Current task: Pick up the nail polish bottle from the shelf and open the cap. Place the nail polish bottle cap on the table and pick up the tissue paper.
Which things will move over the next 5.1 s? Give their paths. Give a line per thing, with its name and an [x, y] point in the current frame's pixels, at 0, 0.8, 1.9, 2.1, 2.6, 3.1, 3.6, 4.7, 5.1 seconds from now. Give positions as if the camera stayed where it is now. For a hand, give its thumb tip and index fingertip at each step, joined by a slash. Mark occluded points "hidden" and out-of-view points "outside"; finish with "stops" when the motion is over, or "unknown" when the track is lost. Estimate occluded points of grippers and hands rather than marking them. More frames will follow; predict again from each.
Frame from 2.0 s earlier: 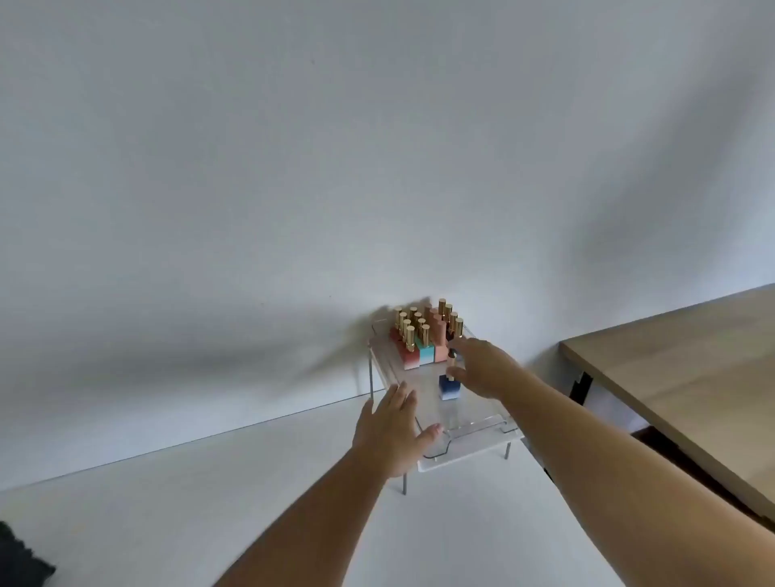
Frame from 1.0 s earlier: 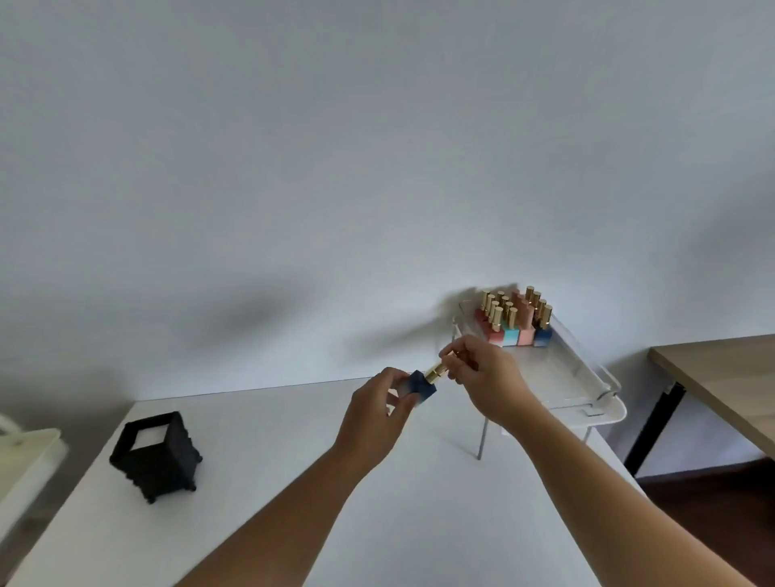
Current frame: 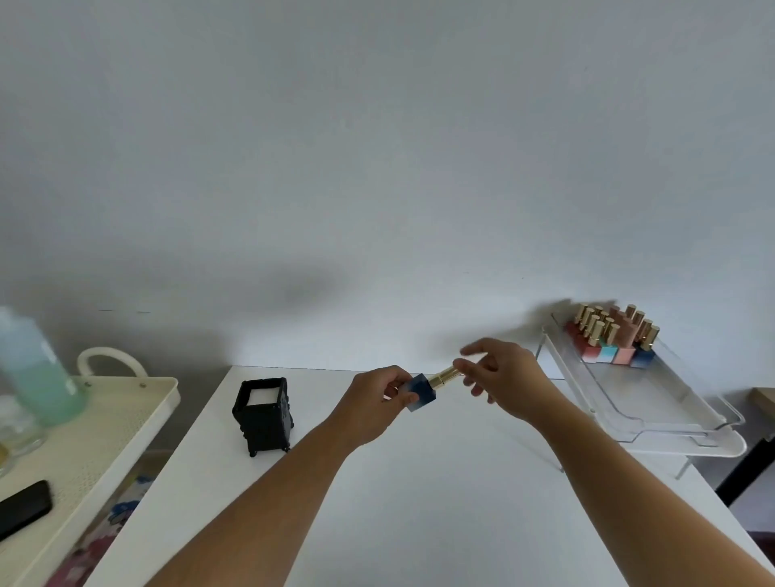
blue nail polish bottle: [419, 391] [428, 389] [426, 388] [425, 388] [426, 387] [409, 401] [370, 438] [332, 471] [346, 445]
gold nail polish cap with brush: [444, 376] [454, 377] [473, 360] [477, 357] [473, 358] [474, 372] [425, 432] [397, 458] [393, 455]
left hand: [413, 391]/[415, 388] [423, 390]/[426, 385] [418, 390]/[419, 382] [417, 388]/[418, 383] [418, 389]/[419, 384] [402, 404]/[404, 402] [363, 441]/[367, 438] [326, 475]/[329, 472] [343, 452]/[344, 448]
right hand: [455, 363]/[459, 359] [458, 370]/[459, 355] [477, 359]/[471, 358] [479, 357]/[474, 356] [474, 358]/[470, 356] [480, 377]/[477, 373] [433, 437]/[418, 445] [395, 470]/[396, 457] [411, 451]/[410, 432]

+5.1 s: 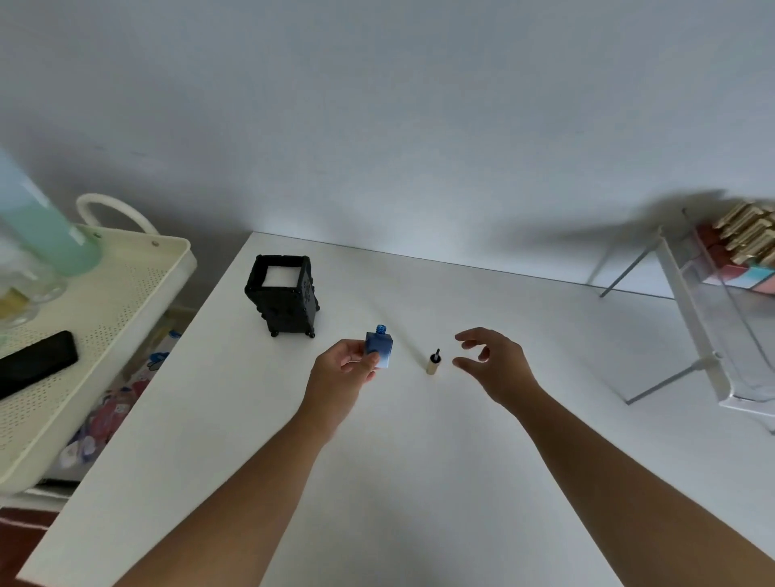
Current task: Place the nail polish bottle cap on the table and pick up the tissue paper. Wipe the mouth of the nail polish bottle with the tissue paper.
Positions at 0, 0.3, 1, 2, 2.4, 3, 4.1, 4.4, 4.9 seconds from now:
blue nail polish bottle: [378, 347] [353, 309] [204, 308] [208, 313] [203, 312] [198, 311] [250, 294] [327, 291] [455, 307]
white square tissue: [281, 276] [281, 276] [281, 276] [276, 277] [276, 265] [275, 274] [313, 248] [360, 271] [477, 289]
left hand: [374, 355]/[376, 351] [350, 319]/[351, 310] [204, 317]/[201, 308] [206, 322]/[202, 314] [201, 319]/[198, 311] [194, 315]/[199, 310] [244, 300]/[244, 293] [322, 296]/[323, 290] [448, 314]/[448, 308]
right hand: [454, 361]/[455, 339] [420, 309]/[419, 290] [294, 268]/[282, 270] [270, 272]/[286, 272] [279, 250]/[279, 255] [285, 265]/[274, 270] [319, 247]/[310, 250] [366, 264]/[362, 264] [513, 308]/[469, 293]

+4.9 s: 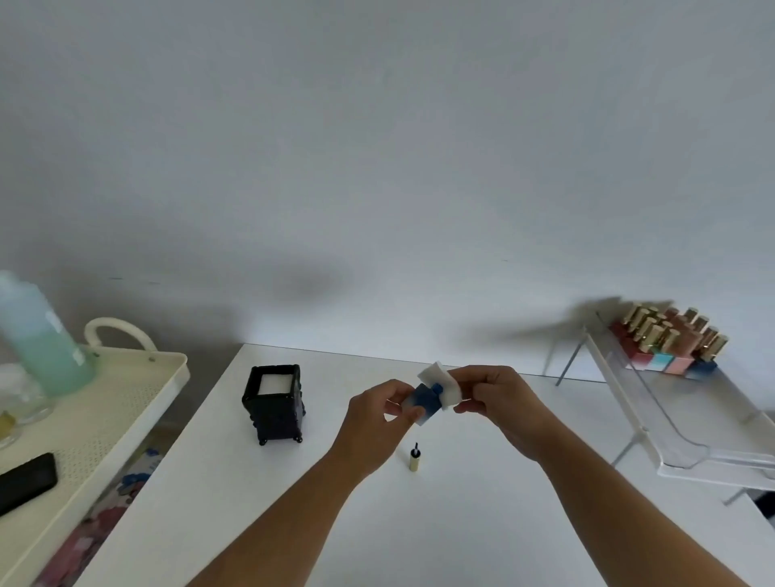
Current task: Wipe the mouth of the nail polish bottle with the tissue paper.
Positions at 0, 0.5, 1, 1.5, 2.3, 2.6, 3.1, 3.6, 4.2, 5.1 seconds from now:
blue nail polish bottle: [425, 401] [486, 415] [470, 401] [465, 402] [494, 378] [491, 378] [502, 381] [501, 377] [497, 368] [498, 357]
white square tissue: [441, 384] [505, 402] [489, 395] [483, 385] [512, 364] [511, 365] [521, 366] [519, 361] [515, 351] [528, 343]
left hand: [420, 407]/[420, 402] [487, 419]/[491, 413] [474, 407]/[474, 389] [462, 396]/[465, 389] [506, 383]/[484, 393] [495, 381]/[481, 367] [507, 397]/[498, 369] [505, 381]/[501, 379] [501, 364]/[495, 376] [505, 360]/[502, 355]
right hand: [470, 398]/[434, 388] [512, 402]/[497, 398] [487, 395]/[492, 407] [484, 387]/[487, 404] [513, 361]/[517, 383] [514, 366]/[514, 384] [521, 364]/[523, 387] [520, 358]/[523, 373] [526, 351]/[531, 370] [530, 339]/[524, 354]

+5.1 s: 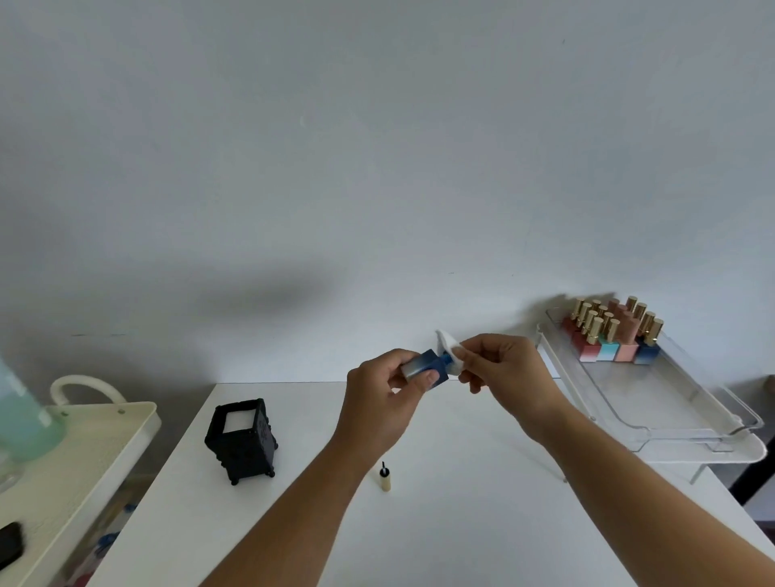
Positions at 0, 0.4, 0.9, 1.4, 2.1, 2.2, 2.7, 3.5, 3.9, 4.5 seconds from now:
white square tissue: [451, 351] [438, 365] [444, 358] [441, 353] [445, 342] [447, 346] [458, 331] [451, 337] [446, 339] [441, 342]
left hand: [431, 370]/[429, 365] [430, 381]/[426, 372] [452, 402]/[433, 360] [429, 360]/[446, 377] [434, 365]/[434, 357] [434, 365]/[434, 358] [425, 361]/[427, 354] [435, 365]/[437, 362] [437, 367]/[434, 363] [437, 368]/[428, 358]
right hand: [454, 347]/[447, 362] [440, 365]/[441, 382] [451, 355]/[455, 379] [447, 354]/[438, 364] [447, 333]/[434, 344] [448, 337]/[439, 362] [458, 316]/[458, 345] [462, 343]/[449, 336] [462, 337]/[443, 340] [443, 352]/[445, 341]

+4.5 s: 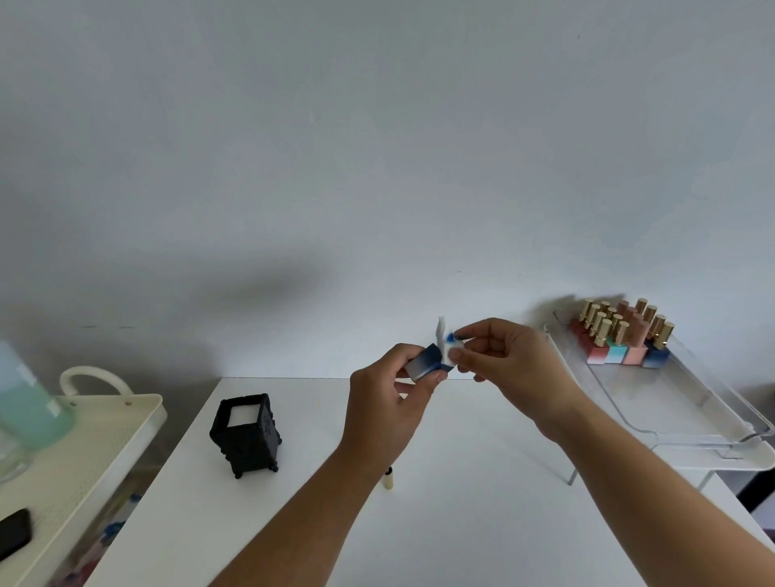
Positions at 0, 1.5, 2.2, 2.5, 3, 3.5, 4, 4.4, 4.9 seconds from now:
blue nail polish bottle: [426, 362] [440, 361] [440, 371] [436, 349] [433, 362] [436, 353] [419, 344] [433, 365] [428, 363]
white square tissue: [447, 341] [458, 335] [448, 332] [450, 318] [452, 323] [459, 314] [456, 323] [451, 336] [437, 340]
left hand: [443, 367]/[434, 357] [469, 382]/[437, 332] [436, 349]/[463, 367] [444, 345]/[449, 351] [435, 354]/[444, 359] [434, 343]/[446, 343] [424, 339]/[431, 331] [439, 369]/[441, 357] [429, 345]/[444, 351]
right hand: [449, 351]/[451, 340] [454, 340]/[458, 351] [451, 342]/[447, 346] [455, 328]/[451, 339] [463, 329]/[460, 341] [462, 318]/[450, 336] [460, 324]/[453, 349] [460, 339]/[459, 360] [454, 343]/[437, 342]

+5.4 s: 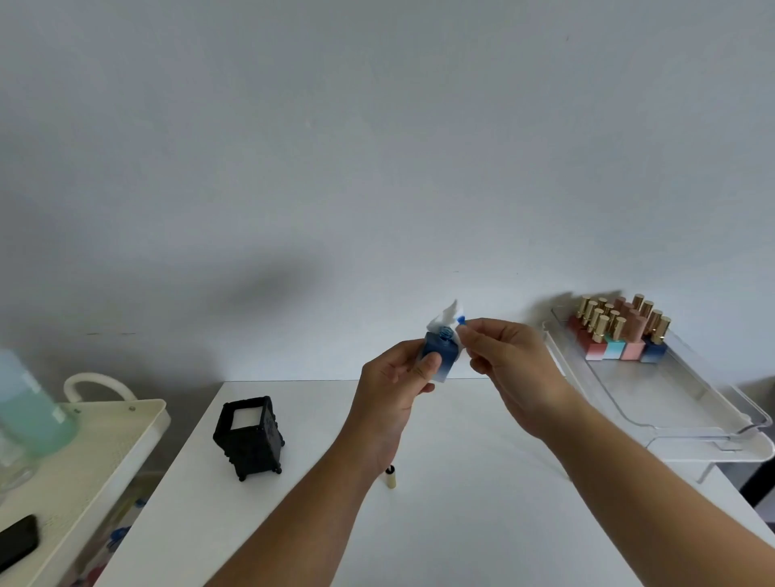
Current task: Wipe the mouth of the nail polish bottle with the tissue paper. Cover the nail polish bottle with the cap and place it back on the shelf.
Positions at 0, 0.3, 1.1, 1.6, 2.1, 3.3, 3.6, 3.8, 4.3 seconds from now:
blue nail polish bottle: [438, 353] [421, 356] [382, 441] [352, 466] [316, 482] [384, 426] [392, 419] [393, 419] [398, 419]
gold nail polish cap with brush: [390, 478] [390, 478] [390, 478] [390, 478] [382, 472] [421, 382] [429, 382] [424, 388] [416, 400]
white square tissue: [449, 322] [448, 343] [433, 475] [412, 517] stops
left hand: [441, 352]/[448, 343] [427, 352]/[436, 350] [386, 452]/[389, 437] [356, 475]/[358, 460] [320, 492]/[322, 476] [389, 432]/[389, 418] [396, 424]/[395, 405] [399, 426]/[395, 406] [404, 425]/[403, 407]
right hand: [456, 327]/[448, 346] [449, 342]/[441, 352] [441, 486]/[437, 484] [434, 514]/[424, 501] [387, 484]/[388, 461] [426, 380]/[421, 383] [432, 380]/[427, 381] [432, 389]/[421, 387] [427, 396]/[419, 391]

